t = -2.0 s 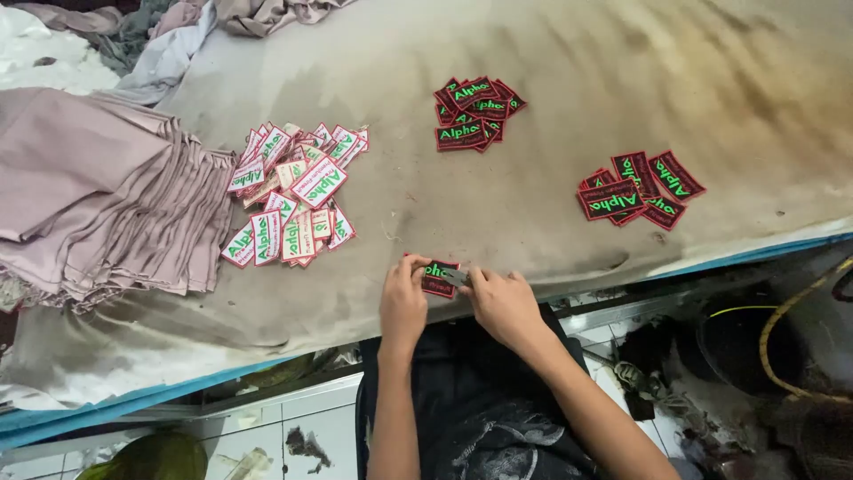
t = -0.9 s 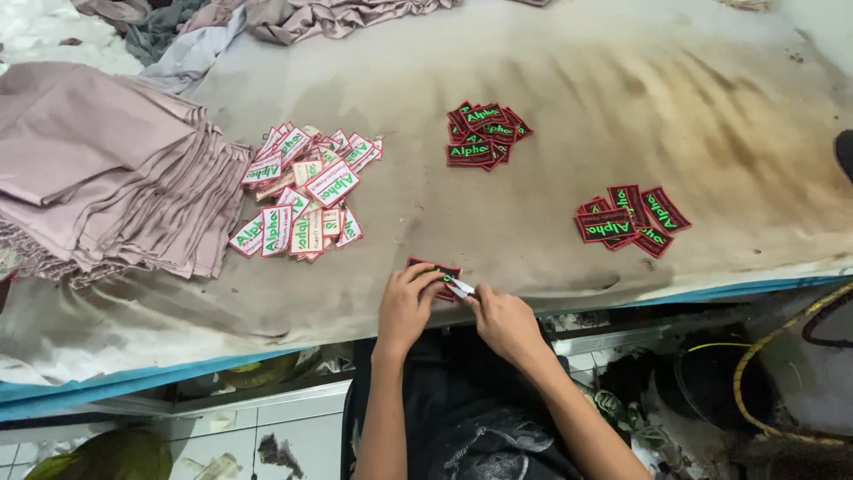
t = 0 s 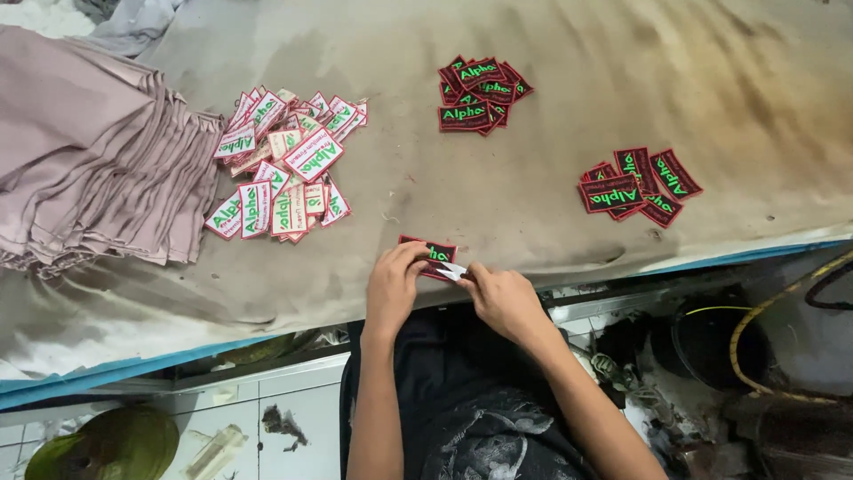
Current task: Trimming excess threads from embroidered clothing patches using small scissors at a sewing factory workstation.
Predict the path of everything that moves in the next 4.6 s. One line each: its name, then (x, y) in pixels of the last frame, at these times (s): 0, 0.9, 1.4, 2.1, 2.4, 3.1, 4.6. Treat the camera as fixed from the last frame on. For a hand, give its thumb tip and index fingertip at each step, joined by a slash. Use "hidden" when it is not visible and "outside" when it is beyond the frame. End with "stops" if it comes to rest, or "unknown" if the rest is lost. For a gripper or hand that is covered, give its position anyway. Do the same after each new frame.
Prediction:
left hand: (425, 257)/(429, 256) (427, 255)/(424, 266) (418, 264)/(427, 255) (436, 269)/(430, 274) (431, 266)/(426, 276) (449, 277)/(442, 254) (444, 265)/(436, 272)

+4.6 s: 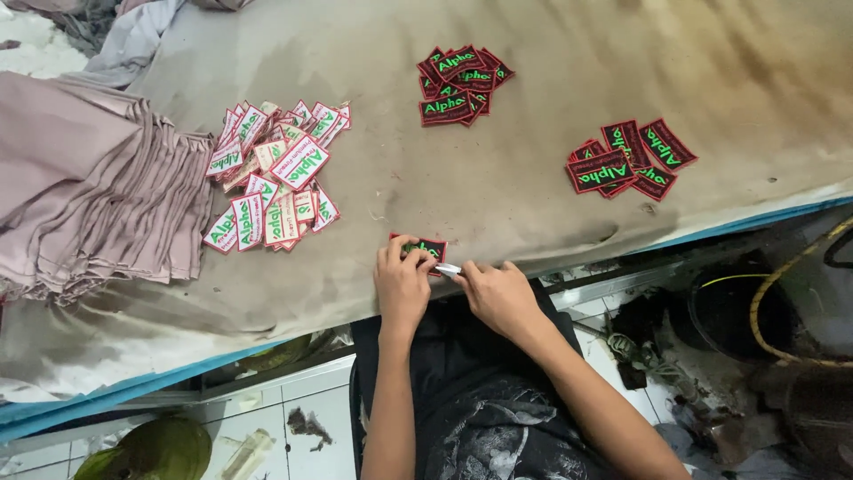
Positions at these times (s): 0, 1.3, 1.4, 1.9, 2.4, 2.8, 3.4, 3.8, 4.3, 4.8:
right hand: (460, 279)/(470, 279) (465, 270)/(470, 261) (467, 270)/(472, 262) (464, 270)/(473, 266) (468, 268)/(478, 269) (465, 270)/(470, 268) (467, 266)/(476, 263) (467, 268)/(476, 263) (465, 266)/(477, 266) (463, 266)/(472, 268)

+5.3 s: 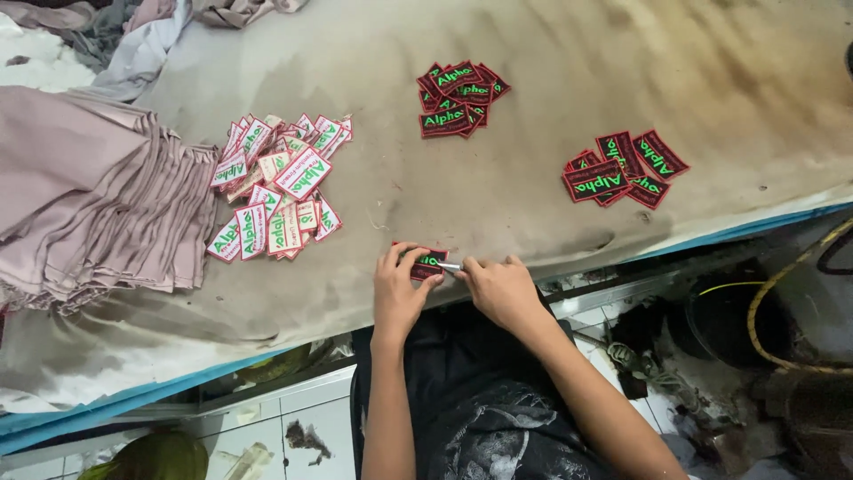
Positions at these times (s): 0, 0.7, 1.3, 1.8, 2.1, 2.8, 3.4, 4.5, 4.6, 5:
small metal thread snips: (453, 268) (435, 266) (430, 261) (429, 259) (437, 252) (433, 259) (431, 260) (442, 259) (441, 260) (447, 274)
left hand: (441, 273)/(428, 254) (412, 271)/(398, 261) (412, 273)/(397, 261) (414, 267)/(397, 252) (402, 257)/(394, 249) (410, 248)/(410, 251) (411, 251)/(409, 252) (411, 261)/(410, 258) (413, 257)/(410, 258) (423, 283)/(418, 271)
right hand: (465, 275)/(469, 268) (461, 273)/(449, 257) (439, 268)/(448, 263) (439, 263)/(448, 259) (449, 262)/(460, 261) (443, 268)/(452, 262) (444, 268)/(452, 261) (454, 269)/(468, 266) (451, 275)/(468, 272) (455, 293)/(472, 291)

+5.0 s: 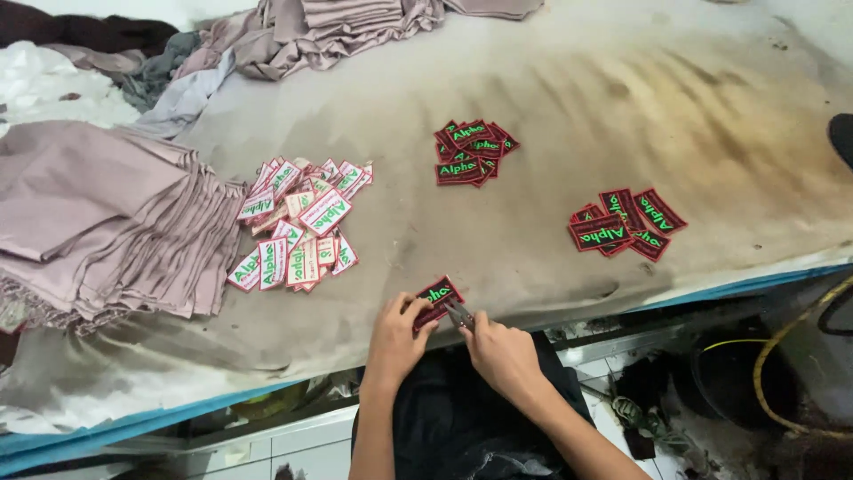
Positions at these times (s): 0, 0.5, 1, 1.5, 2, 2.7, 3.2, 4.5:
left hand: (435, 322)/(431, 311) (437, 325)/(429, 302) (438, 326)/(426, 298) (439, 327)/(426, 298) (428, 320)/(430, 302) (412, 313)/(421, 284) (415, 312)/(422, 291) (420, 308)/(416, 317)
right hand: (466, 334)/(483, 332) (465, 341)/(481, 338) (456, 333)/(474, 340) (456, 336)/(474, 341) (470, 325)/(478, 325) (456, 323)/(462, 316) (456, 317)/(467, 316) (454, 326)/(464, 325)

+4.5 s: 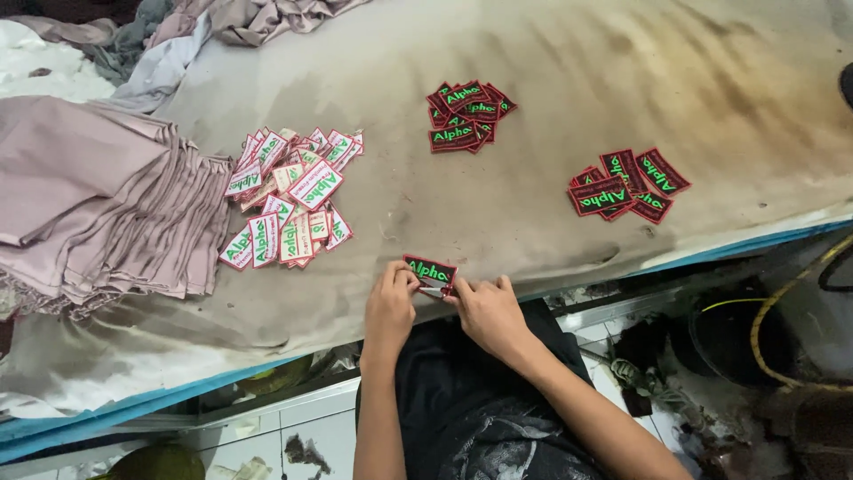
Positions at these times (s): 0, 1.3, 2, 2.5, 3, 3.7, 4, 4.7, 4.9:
black Alpha patch with red border: (428, 276) (424, 275) (422, 273) (423, 272) (421, 271) (423, 270) (422, 270) (443, 235) (472, 225)
small metal thread snips: (441, 291) (444, 293) (439, 298) (439, 287) (441, 286) (437, 288) (441, 288) (503, 207) (534, 197)
left hand: (416, 280)/(412, 288) (416, 290)/(421, 272) (401, 275)/(389, 245) (405, 280)/(398, 267) (362, 258)/(365, 264) (390, 271)/(387, 271) (395, 276)/(376, 279) (425, 202)/(422, 192) (423, 195)/(438, 180)
right hand: (451, 296)/(461, 295) (449, 304)/(454, 275) (449, 304)/(451, 289) (452, 297)/(453, 278) (450, 298)/(453, 280) (447, 299)/(452, 280) (448, 299)/(451, 279) (523, 227)/(490, 228) (538, 222)/(529, 213)

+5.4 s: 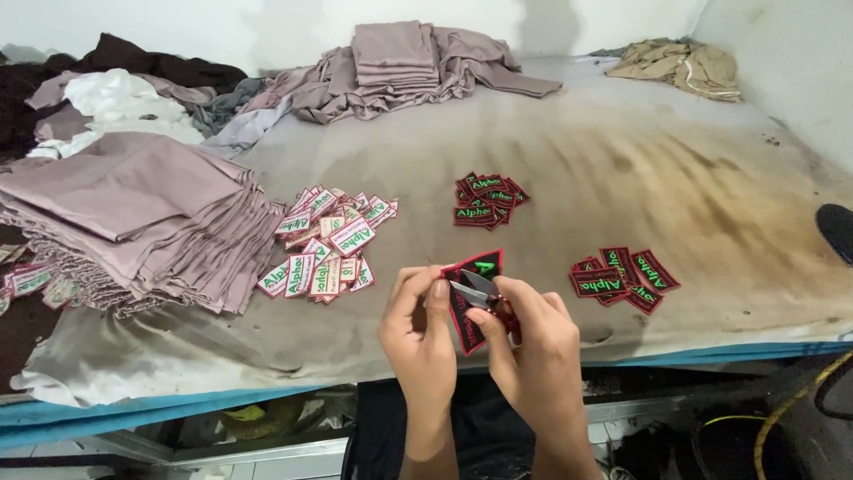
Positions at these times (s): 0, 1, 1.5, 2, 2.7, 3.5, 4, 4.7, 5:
black Alpha patch with red border: (473, 301) (455, 307) (459, 305) (459, 304) (466, 317) (459, 311) (458, 302) (456, 304) (457, 295)
small metal thread snips: (481, 295) (475, 294) (474, 299) (477, 294) (476, 287) (464, 296) (460, 292) (459, 291) (470, 282)
left hand: (439, 282)/(452, 276) (424, 294)/(437, 285) (436, 299)/(439, 288) (438, 299)/(436, 287) (449, 297)/(450, 289) (446, 299)/(441, 292) (442, 297)/(437, 285) (439, 300)/(435, 287) (434, 285)/(439, 278)
right hand: (475, 312)/(491, 290) (475, 312)/(482, 303) (474, 313)/(482, 306) (474, 306)/(483, 301) (480, 299)/(481, 299) (472, 307)/(482, 321) (463, 307)/(473, 304) (467, 300)/(480, 321) (474, 296)/(477, 299)

